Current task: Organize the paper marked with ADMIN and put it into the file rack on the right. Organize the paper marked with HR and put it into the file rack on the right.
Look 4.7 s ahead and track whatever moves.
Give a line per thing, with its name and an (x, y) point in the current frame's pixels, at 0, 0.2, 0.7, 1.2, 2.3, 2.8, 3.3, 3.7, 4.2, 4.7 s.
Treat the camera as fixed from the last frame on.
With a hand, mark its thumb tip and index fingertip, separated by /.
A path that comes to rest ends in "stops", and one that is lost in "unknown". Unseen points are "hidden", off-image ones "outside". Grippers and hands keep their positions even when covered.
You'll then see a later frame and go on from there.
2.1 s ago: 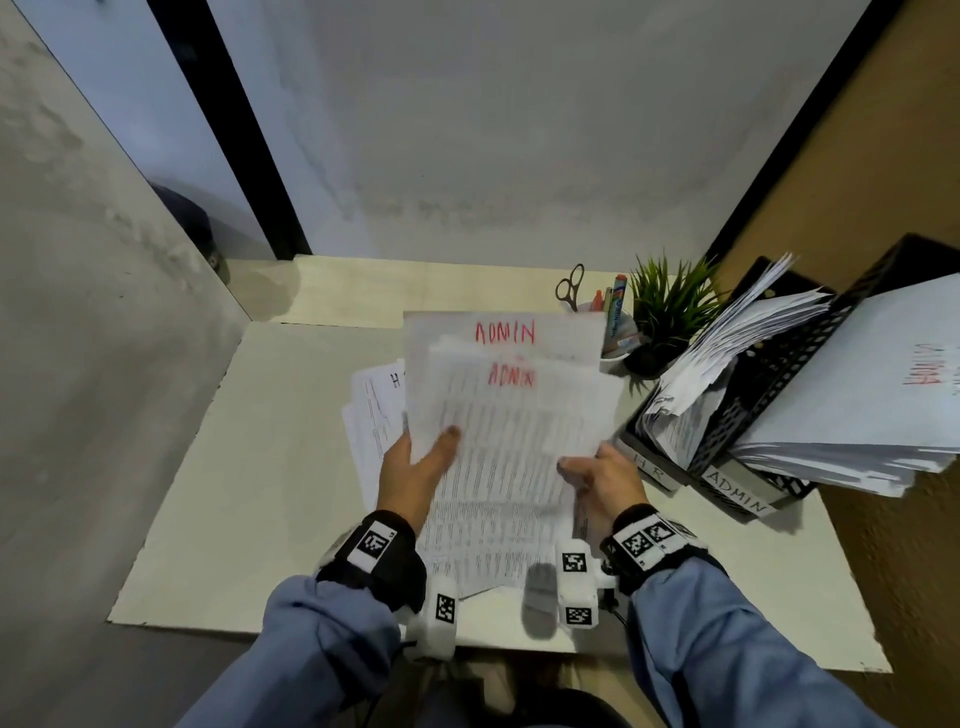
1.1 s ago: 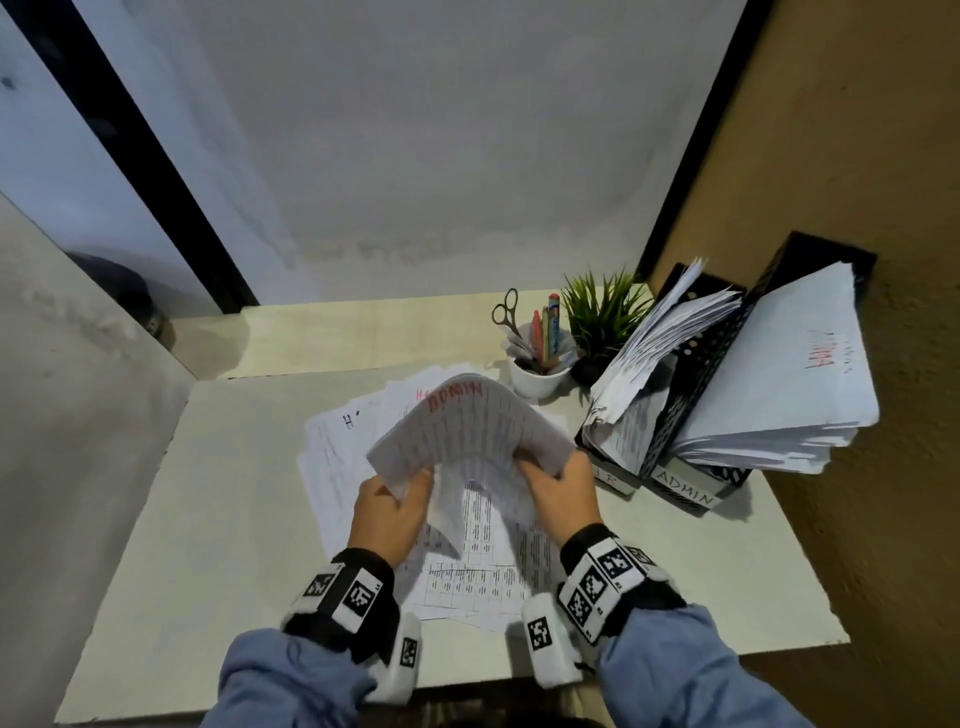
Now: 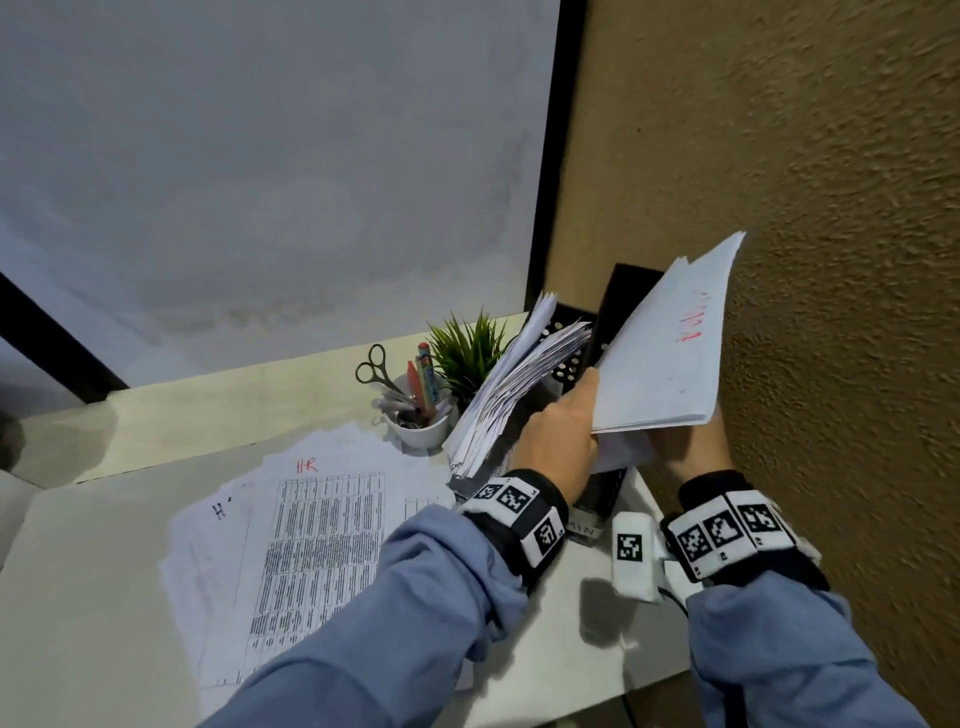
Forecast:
white papers marked ADMIN: (667, 353) (638, 361) (629, 374) (656, 376) stops
white papers marked HR: (312, 563) (312, 563) (312, 563) (312, 563) (317, 535) (334, 577) (346, 627) (337, 584) (347, 600) (340, 601)
left hand: (579, 427)/(597, 365) (567, 426)/(584, 375) (586, 467)/(569, 453) (282, 596)/(255, 587) (274, 568)/(233, 558) (231, 601)/(255, 592) (211, 612)/(217, 592) (218, 649)/(226, 636) (219, 610)/(213, 610) (238, 581)/(229, 580)
right hand: (656, 388)/(639, 383) (643, 377)/(636, 372) (644, 403)/(679, 340) (426, 522)/(408, 505) (411, 586)/(394, 581) (383, 575)/(376, 555) (379, 597)/(374, 593) (390, 592)/(390, 564) (405, 575)/(398, 559) (406, 588)/(395, 575)

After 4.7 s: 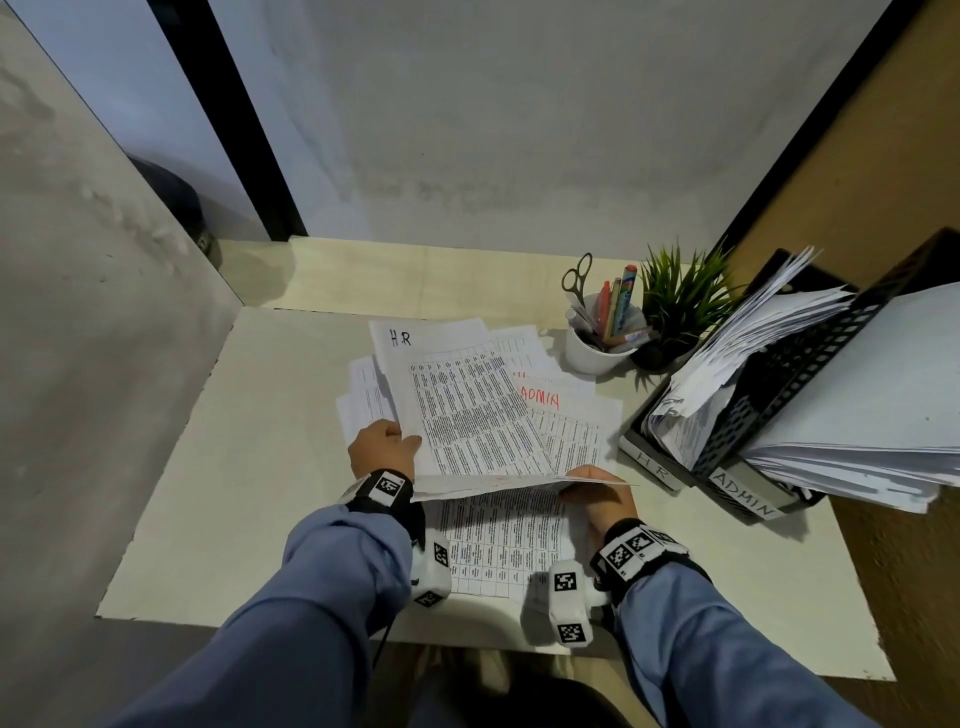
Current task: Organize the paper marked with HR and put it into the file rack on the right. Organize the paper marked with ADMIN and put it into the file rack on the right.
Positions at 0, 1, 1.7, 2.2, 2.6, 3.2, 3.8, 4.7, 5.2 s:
white papers marked HR: (507, 488) (511, 399) (527, 319) (726, 265) (828, 313) (759, 335) hidden hidden hidden
white papers marked ADMIN: (570, 444) (570, 444) (570, 444) (570, 444) (570, 444) (570, 444) (570, 444) (526, 507) (525, 473)
left hand: (415, 438)/(405, 435) (470, 393)/(460, 377) (484, 352)/(486, 336) (668, 245)/(663, 242) (787, 266)/(778, 258) (721, 347)/(711, 316) (458, 464)/(424, 446) (417, 466)/(421, 452) (447, 413)/(457, 424)
right hand: (569, 499)/(567, 484) (560, 411)/(560, 398) (614, 360)/(643, 322) (749, 367)/(742, 360) (821, 327)/(804, 321) (742, 337)/(759, 336) (584, 485)/(621, 477) (603, 498)/(602, 481) (569, 470)/(574, 461)

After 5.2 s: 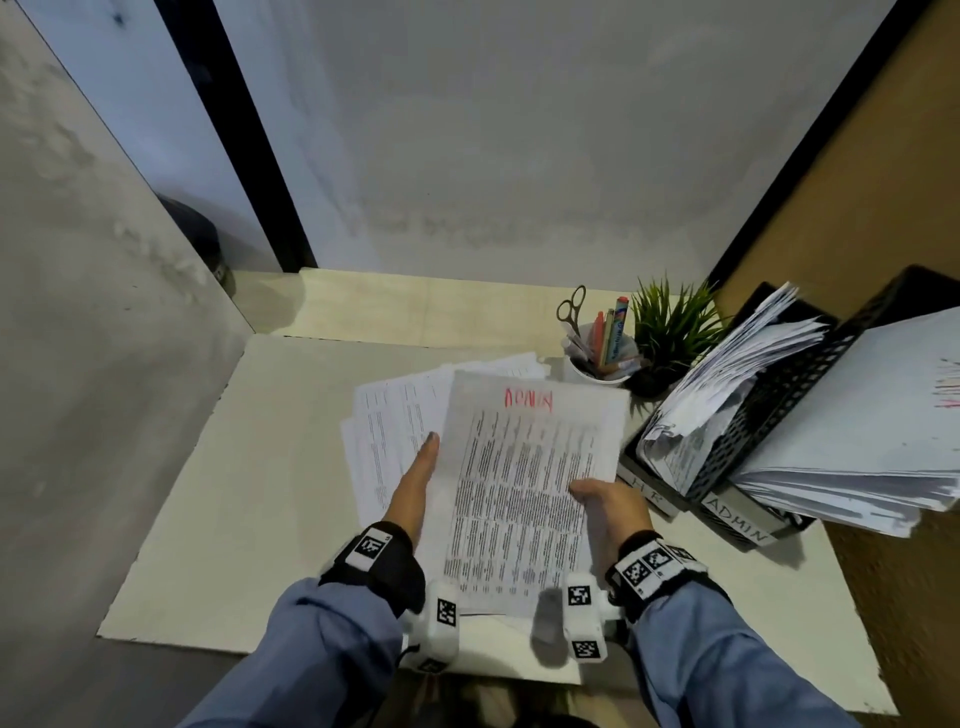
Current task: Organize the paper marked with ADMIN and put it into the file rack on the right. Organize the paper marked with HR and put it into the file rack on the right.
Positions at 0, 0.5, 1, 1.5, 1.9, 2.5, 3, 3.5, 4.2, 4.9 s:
white papers marked ADMIN: (521, 495) (532, 436) (714, 344) outside outside outside (933, 379) (868, 404) (860, 417) (860, 417)
left hand: (445, 435)/(456, 447) (494, 431)/(491, 425) (661, 366)/(638, 388) (895, 394)/outside (923, 351)/outside (836, 474)/(935, 400) (796, 446)/(802, 407) (788, 502)/(786, 439) (447, 498)/(413, 487) (461, 490)/(435, 489)
right hand: (564, 493)/(569, 485) (580, 454)/(579, 437) (858, 396)/(910, 371) (883, 473)/(879, 474) (889, 471)/(895, 466) (857, 399)/(889, 392) (950, 407)/(953, 412) (912, 441)/outside (580, 505)/(583, 485) (574, 510)/(598, 489)

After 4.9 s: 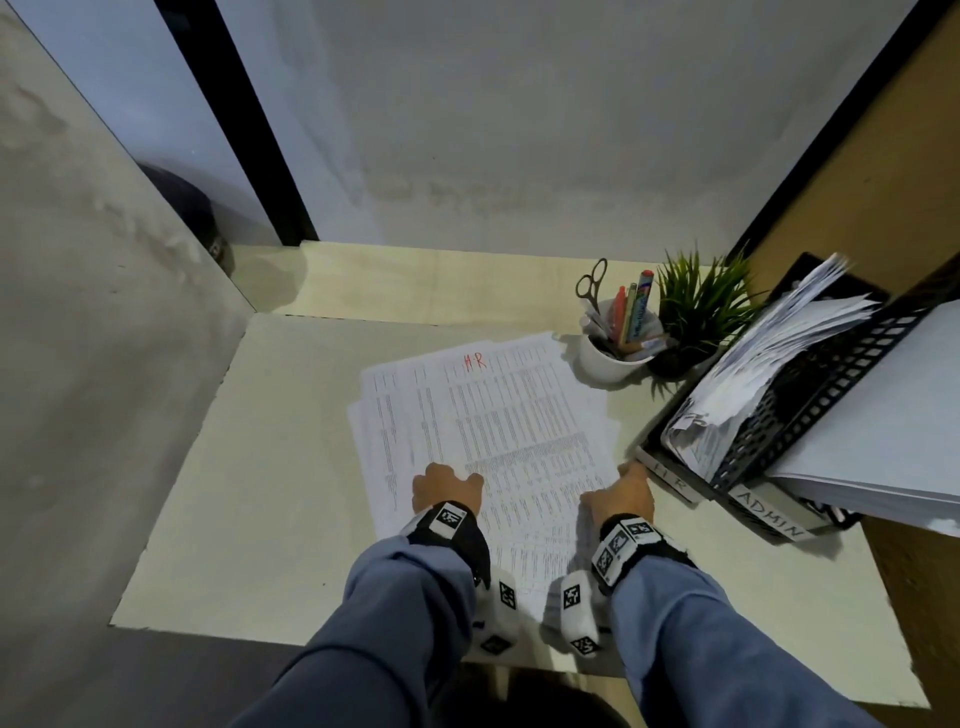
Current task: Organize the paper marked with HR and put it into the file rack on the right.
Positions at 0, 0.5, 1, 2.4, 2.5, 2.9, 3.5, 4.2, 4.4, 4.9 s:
white papers marked HR: (518, 450) (512, 442) (529, 498) (531, 488) (529, 496) (542, 434) (546, 368) (770, 304) (834, 314) (790, 363)
left hand: (475, 478)/(447, 476) (462, 456)/(453, 441) (452, 477)/(464, 465) (411, 493)/(433, 487) (416, 505)/(439, 499) (475, 428)/(467, 428) (468, 398)/(472, 389) (717, 251)/(705, 255) (771, 271)/(772, 272) (767, 364)/(746, 364)
right hand: (592, 497)/(617, 474) (598, 535)/(597, 518) (581, 495)/(574, 483) (594, 497)/(596, 479) (592, 488)/(595, 468) (592, 421)/(596, 404) (620, 402)/(611, 395) (780, 377)/(774, 339) (808, 367)/(803, 311) (763, 364)/(801, 337)

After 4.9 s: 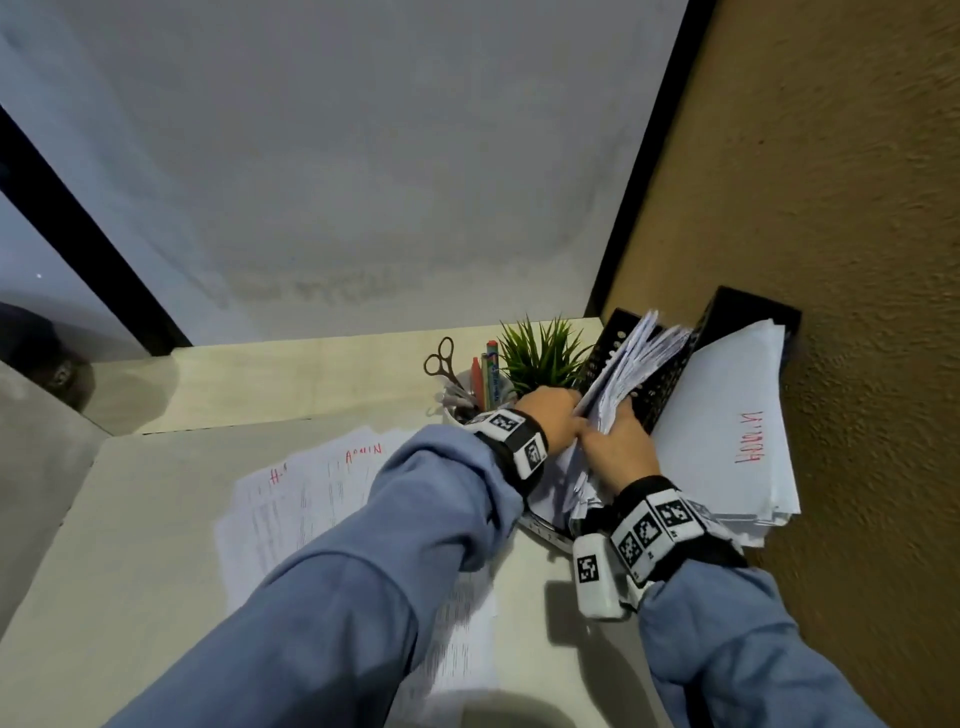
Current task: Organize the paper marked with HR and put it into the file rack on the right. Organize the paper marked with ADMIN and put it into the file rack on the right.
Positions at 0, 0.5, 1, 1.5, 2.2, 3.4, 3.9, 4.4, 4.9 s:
white papers marked ADMIN: (450, 638) (450, 638) (450, 638) (335, 597) (368, 653) (364, 516) (541, 383) (857, 403) (767, 396)
left hand: (583, 417)/(572, 417) (362, 498)/(358, 517) (347, 591)/(324, 582) (307, 575)/(295, 575) (306, 623)/(332, 604) (357, 532)/(350, 523) (471, 417)/(441, 468) (702, 476)/(733, 398) (669, 468)/(698, 412)
right hand: (580, 417)/(611, 387) (565, 526)/(548, 535) (472, 585)/(476, 566) (495, 551)/(487, 550) (477, 541)/(470, 534) (445, 553)/(452, 550) (728, 428)/(765, 396) (730, 475)/(735, 475) (774, 443)/(776, 439)

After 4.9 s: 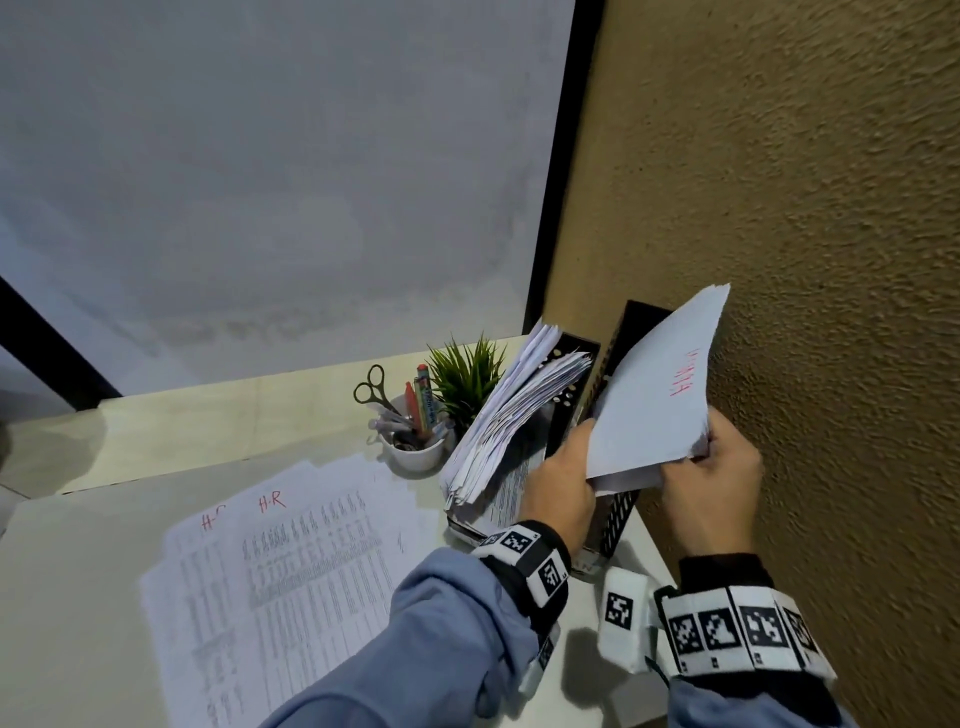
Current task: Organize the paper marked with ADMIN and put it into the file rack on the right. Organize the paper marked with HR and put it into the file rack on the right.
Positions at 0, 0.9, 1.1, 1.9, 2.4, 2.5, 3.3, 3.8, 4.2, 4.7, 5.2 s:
white papers marked ADMIN: (657, 393) (637, 431) stops
white papers marked HR: (315, 585) (315, 585) (315, 585) (313, 640) (292, 625) (312, 627) (283, 639) (282, 620) (223, 520) (244, 519) (376, 374)
left hand: (578, 468)/(599, 413) (311, 599)/(316, 577) (262, 638)/(226, 637) (279, 679)/(273, 658) (237, 639)/(217, 647) (187, 644)/(185, 647) (158, 646)/(173, 623) (198, 659)/(208, 668) (200, 550)/(198, 540) (220, 557)/(225, 541) (344, 375)/(340, 376)
right hand: (654, 435)/(653, 430) (458, 502)/(437, 482) (415, 588)/(415, 563) (388, 592)/(422, 536) (394, 602)/(388, 577) (399, 606)/(394, 575) (407, 621)/(385, 609) (389, 585)/(381, 577) (332, 500)/(328, 488) (357, 524)/(345, 516) (498, 448)/(504, 441)

